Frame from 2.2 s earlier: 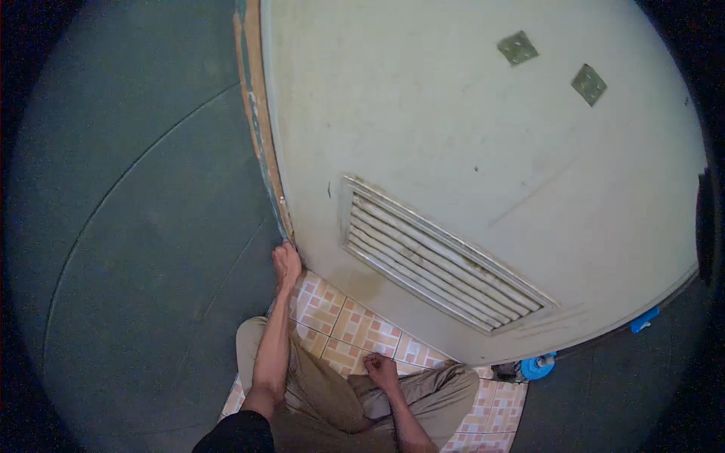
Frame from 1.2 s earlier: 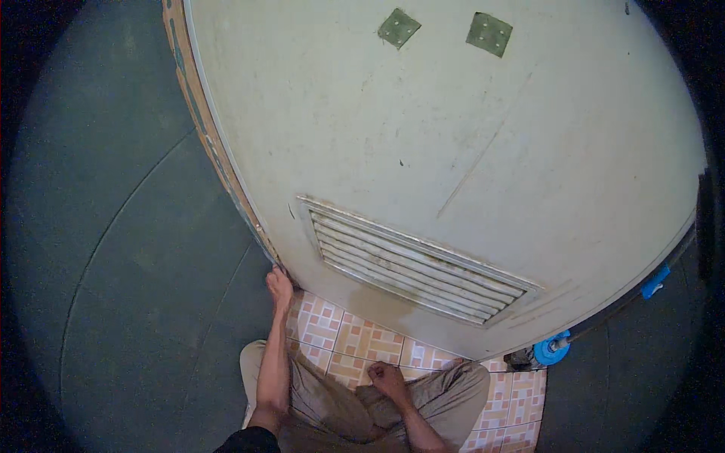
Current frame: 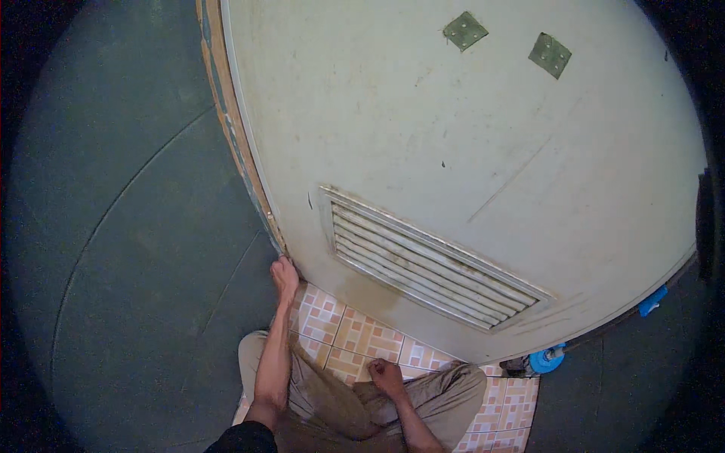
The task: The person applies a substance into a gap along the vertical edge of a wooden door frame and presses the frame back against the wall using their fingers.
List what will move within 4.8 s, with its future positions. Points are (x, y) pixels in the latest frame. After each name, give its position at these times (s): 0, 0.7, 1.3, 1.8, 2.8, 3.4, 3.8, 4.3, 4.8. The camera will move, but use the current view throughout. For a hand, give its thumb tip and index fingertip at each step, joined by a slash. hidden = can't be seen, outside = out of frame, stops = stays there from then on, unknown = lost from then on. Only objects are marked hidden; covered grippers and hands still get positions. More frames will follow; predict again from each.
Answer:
small thin applicator: (280, 256) (277, 258) (277, 258) (281, 256) hidden (276, 253) (317, 320) (341, 355) (331, 304)
left hand: (283, 254)/(289, 268) (278, 256)/(283, 267) (278, 257)/(283, 269) (286, 255)/(288, 265) (281, 259)/(284, 271) (278, 256)/(283, 270) (314, 322)/(308, 328) (339, 359)/(336, 349) (327, 331)/(320, 329)
right hand: (369, 367)/(372, 366) (368, 368)/(370, 366) (367, 366)/(370, 365) (370, 367)/(373, 366) (367, 367)/(369, 365) (370, 367)/(371, 366) (366, 362)/(365, 358) (349, 366)/(347, 356) (333, 314)/(336, 315)

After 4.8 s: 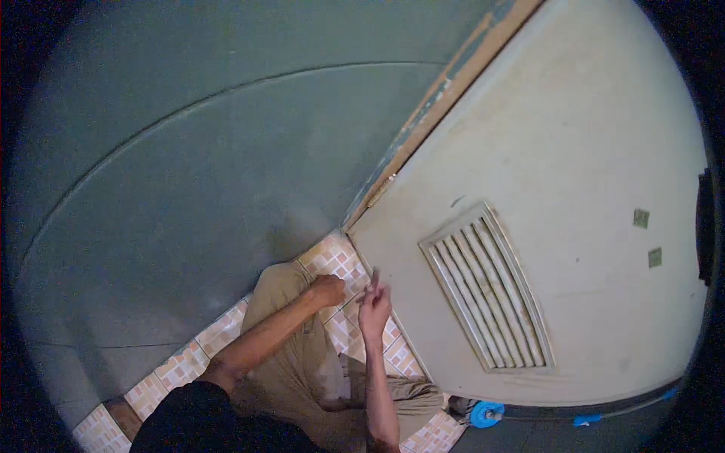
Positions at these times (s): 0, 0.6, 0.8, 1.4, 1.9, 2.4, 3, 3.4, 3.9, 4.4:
small thin applicator: (375, 279) (428, 104) (440, 73) (428, 92) (419, 106) (442, 90) (414, 123) (414, 130) (424, 102) (436, 101)
right hand: (373, 288)/(372, 289) (446, 122)/(441, 95) (457, 105)/(448, 74) (400, 138)/(408, 140) (422, 130)/(423, 118) (443, 121)/(444, 103) (421, 144)/(424, 136) (420, 147)/(421, 137) (424, 131)/(428, 127) (436, 129)/(437, 125)

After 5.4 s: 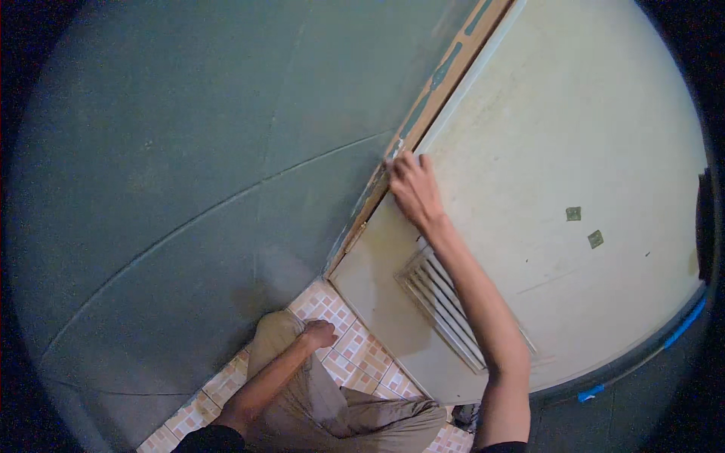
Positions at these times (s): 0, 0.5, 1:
small thin applicator: (387, 164) (395, 146) (393, 156)
right hand: (400, 181)/(393, 159) (407, 165)/(404, 152) (401, 179)/(405, 170)

